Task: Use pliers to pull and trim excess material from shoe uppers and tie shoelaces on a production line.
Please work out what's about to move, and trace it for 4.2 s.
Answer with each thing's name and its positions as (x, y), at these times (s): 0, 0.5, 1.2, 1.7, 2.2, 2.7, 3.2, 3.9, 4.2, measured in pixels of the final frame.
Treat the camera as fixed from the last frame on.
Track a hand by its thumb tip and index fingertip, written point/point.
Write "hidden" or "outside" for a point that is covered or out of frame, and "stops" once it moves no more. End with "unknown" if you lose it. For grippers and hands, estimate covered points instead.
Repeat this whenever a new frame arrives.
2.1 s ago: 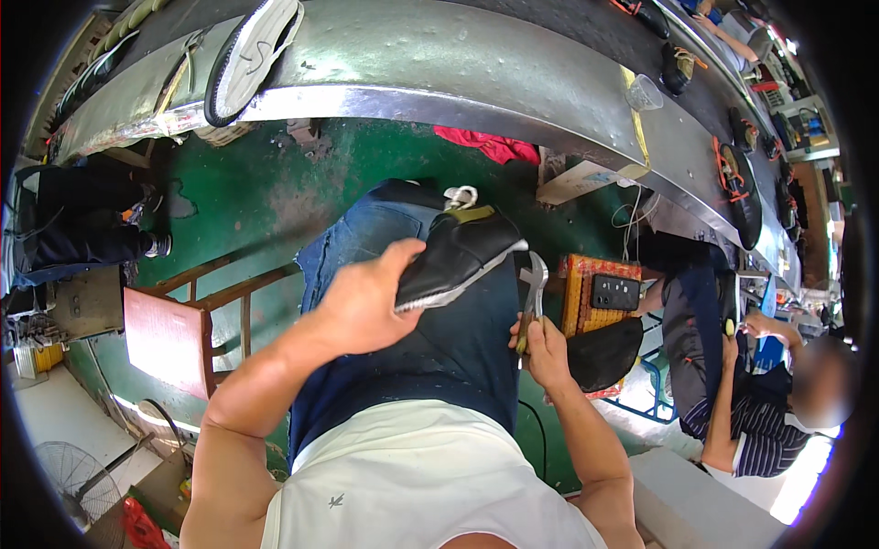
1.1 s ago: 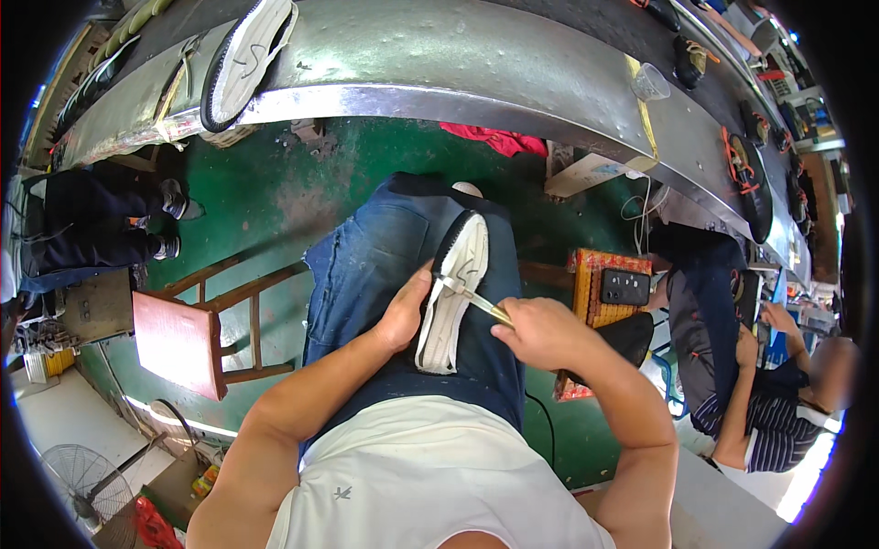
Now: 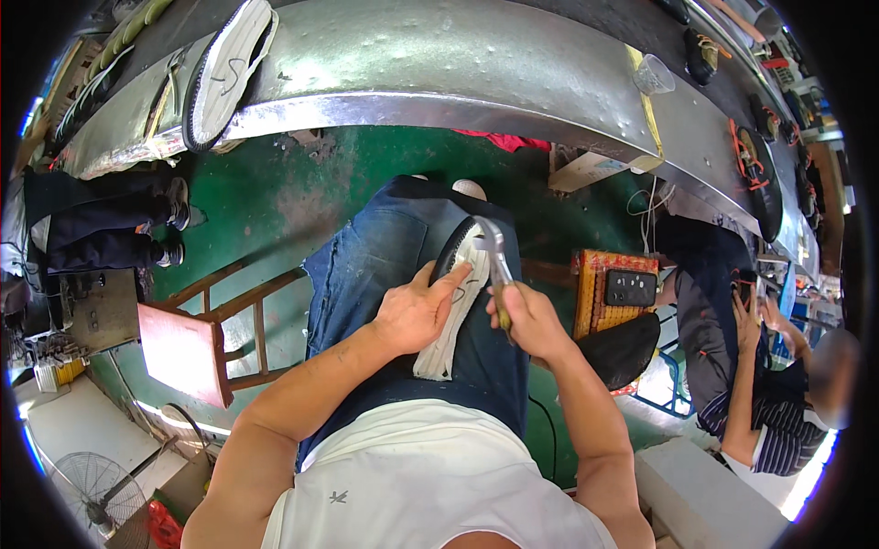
black and olive shoe with white insole and white laces: (452, 298) (448, 297) (448, 301) (458, 301) (455, 300) (453, 297) (394, 110) outside outside
black and olive shoe with white insole and tan laces: (228, 73) (228, 73) (228, 73) (228, 73) (228, 73) (228, 73) (228, 73) (225, 80) (237, 111)
metal lasting pliers with yellowish handles: (499, 272) (471, 277) (459, 343) (485, 362) (488, 356) (466, 334) (501, 312) (497, 291) (498, 300)
left hand: (447, 296)/(457, 260) (446, 293)/(429, 253) (454, 296)/(450, 273) (450, 331)/(436, 275) (446, 327)/(431, 279) (436, 354)/(413, 291) (338, 151)/(356, 101) (240, 9)/outside (243, 42)/(258, 22)
right hand: (501, 291)/(492, 304) (486, 298)/(494, 309) (487, 370)/(488, 332) (491, 390)/(497, 374) (502, 382)/(502, 374) (477, 358)/(485, 350) (513, 325)/(495, 337) (511, 298)/(491, 315) (506, 313)/(490, 323)

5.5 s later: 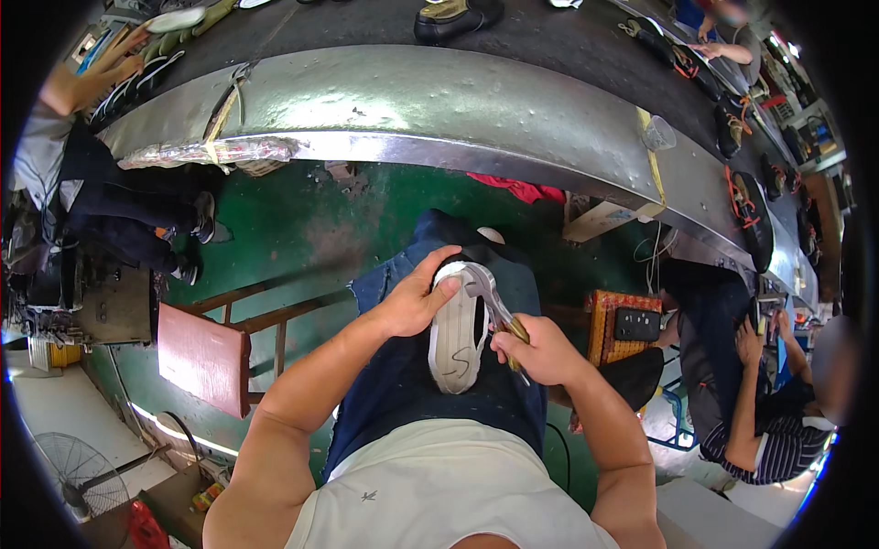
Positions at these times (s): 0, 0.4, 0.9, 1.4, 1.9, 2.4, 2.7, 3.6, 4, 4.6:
black and olive shoe with white insole and tan laces: (459, 327) (455, 324) (460, 325) (470, 317) (494, 322) (491, 317) (487, 313) (486, 315) (487, 316) (493, 291)
metal lasting pliers with yellowish handles: (497, 310) (485, 311) (493, 294) (508, 309) (518, 360) (491, 356) (504, 334) (536, 308) (510, 296) (556, 340)
left hand: (457, 281)/(456, 249) (452, 282)/(459, 252) (449, 287)/(445, 264) (447, 330)/(442, 280) (468, 367)/(464, 309) (443, 299)/(461, 303) (451, 301)/(458, 299) (477, 326)/(485, 292) (465, 336)/(451, 306) (497, 307)/(493, 235)
right hand: (495, 340)/(496, 342) (494, 337)/(498, 327) (488, 326)/(503, 322) (490, 338)/(503, 331) (535, 383)/(536, 350) (498, 381)/(508, 366) (516, 360)/(521, 334) (538, 330)/(536, 335) (521, 322)/(524, 330) (553, 352)/(541, 352)

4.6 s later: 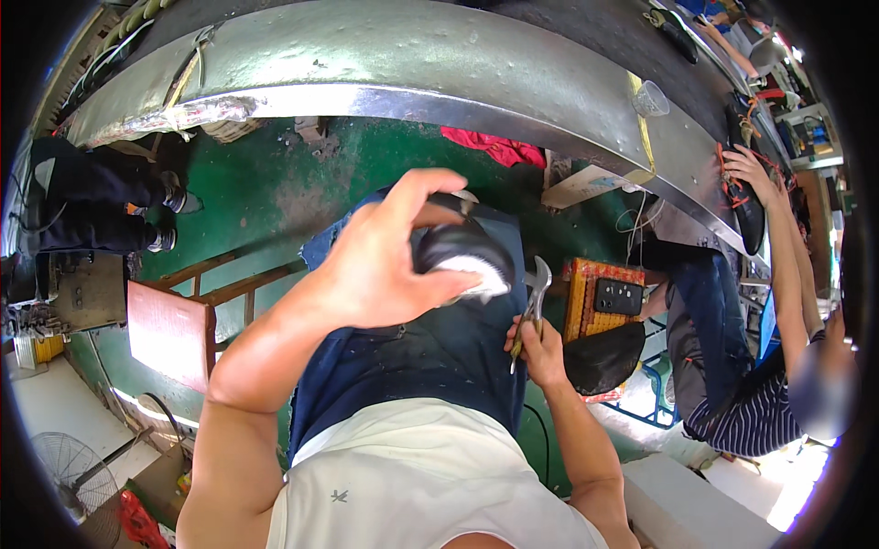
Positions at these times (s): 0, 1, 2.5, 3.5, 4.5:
black and olive shoe with white insole and tan laces: (461, 255) (457, 298) (456, 286) (446, 290) (465, 295)
metal lasting pliers with yellowish handles: (532, 309) (475, 275) (490, 307) (488, 244) (475, 349)
left hand: (463, 273)/(459, 192) (443, 258)/(458, 260) (461, 270)/(446, 257) (470, 281)/(445, 262) (446, 311)/(426, 259)
right hand: (528, 322)/(515, 321) (485, 322)/(487, 309) (503, 332)/(488, 333) (502, 272)/(508, 288) (484, 372)/(490, 367)

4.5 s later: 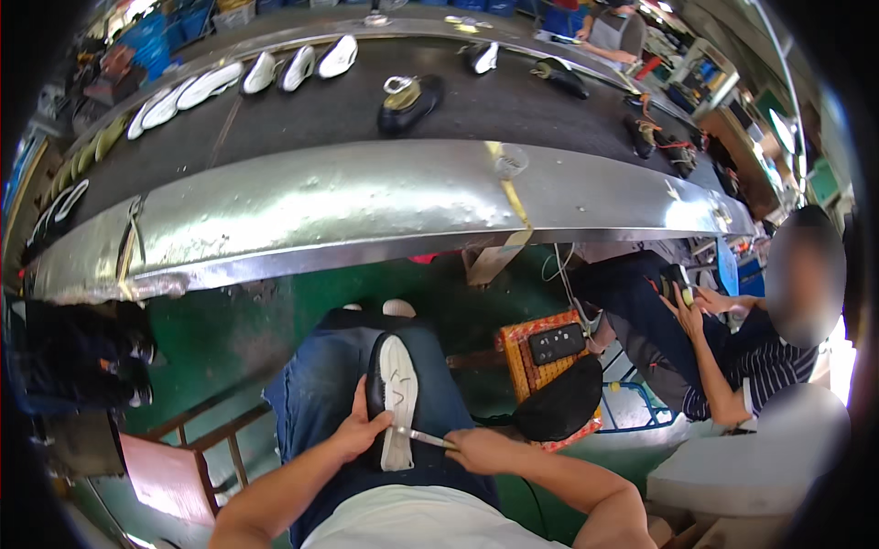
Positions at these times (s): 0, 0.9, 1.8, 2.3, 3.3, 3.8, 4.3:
black and olive shoe with white insole and tan laces: (393, 401) (392, 402) (337, 72) (310, 104) stops
metal lasting pliers with yellowish handles: (429, 439) (420, 412) (436, 182) (447, 196) stops
blue denim lap cloth: (354, 391) (354, 391) (354, 391) (354, 391) (325, 398) (328, 415) (355, 416)
left hand: (393, 415)/(364, 376) (403, 436)/(363, 391) (333, 110)/(337, 86) (274, 298)/(273, 281) (230, 324)/(233, 324) (199, 436)/(197, 430) (289, 406)/(272, 387)
right hand: (446, 456)/(452, 450) (433, 425)/(444, 423) (447, 208)/(460, 181) (447, 303)/(446, 292) (488, 340)/(486, 345) (490, 439)/(493, 432) (480, 425)/(482, 415)

